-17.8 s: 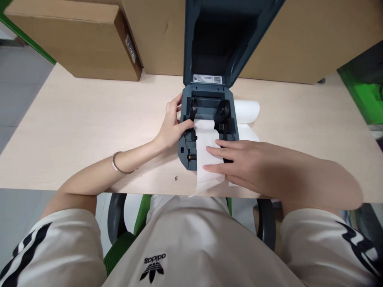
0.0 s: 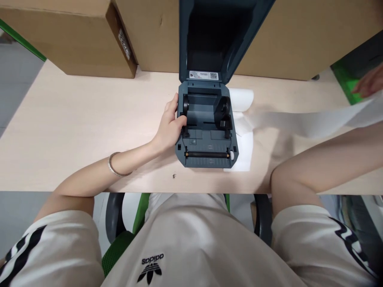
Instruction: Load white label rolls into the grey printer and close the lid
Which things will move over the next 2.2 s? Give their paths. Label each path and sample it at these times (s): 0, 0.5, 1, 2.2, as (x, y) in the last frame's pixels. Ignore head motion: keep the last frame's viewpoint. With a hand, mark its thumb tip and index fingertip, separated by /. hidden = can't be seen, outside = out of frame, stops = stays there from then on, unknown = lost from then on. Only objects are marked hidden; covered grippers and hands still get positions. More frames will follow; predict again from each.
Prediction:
small white label roll: hidden (236, 62) (202, 107) (201, 118)

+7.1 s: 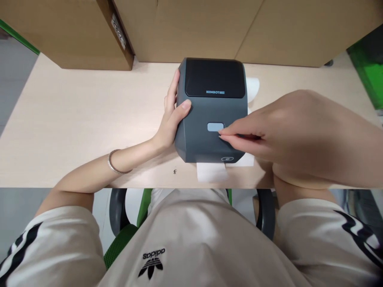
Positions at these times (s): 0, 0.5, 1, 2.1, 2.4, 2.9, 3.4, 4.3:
grey printer with hinged lid: (212, 110) (210, 103) (208, 97) stops
small white label roll: hidden (207, 123) (207, 123) (212, 97) (266, 64) (267, 82) (262, 103) hidden
large white label roll: (253, 88) (253, 88) (253, 88) (253, 88) (253, 88) (253, 88) (253, 88) (243, 91)

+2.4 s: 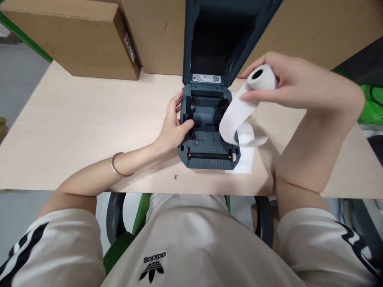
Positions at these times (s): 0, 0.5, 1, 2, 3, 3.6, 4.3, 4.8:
small white label roll: (262, 79) (263, 94) (259, 114) hidden hidden (257, 109) stops
large white label roll: (246, 100) (246, 100) (246, 100) (241, 103) (207, 105) (207, 113) stops
left hand: (193, 123)/(183, 92) (192, 123)/(181, 91) (191, 121)/(182, 88) (187, 121)/(180, 91) (188, 123)/(180, 92) (191, 121)/(182, 92) (189, 119)/(182, 96) (173, 99)/(177, 93)
right hand: (241, 99)/(242, 81) (268, 73)/(253, 94) (241, 106)/(244, 104) (230, 118)/(227, 103) (207, 122)/(207, 106) (199, 163)/(198, 144) (239, 91)/(241, 105) unknown

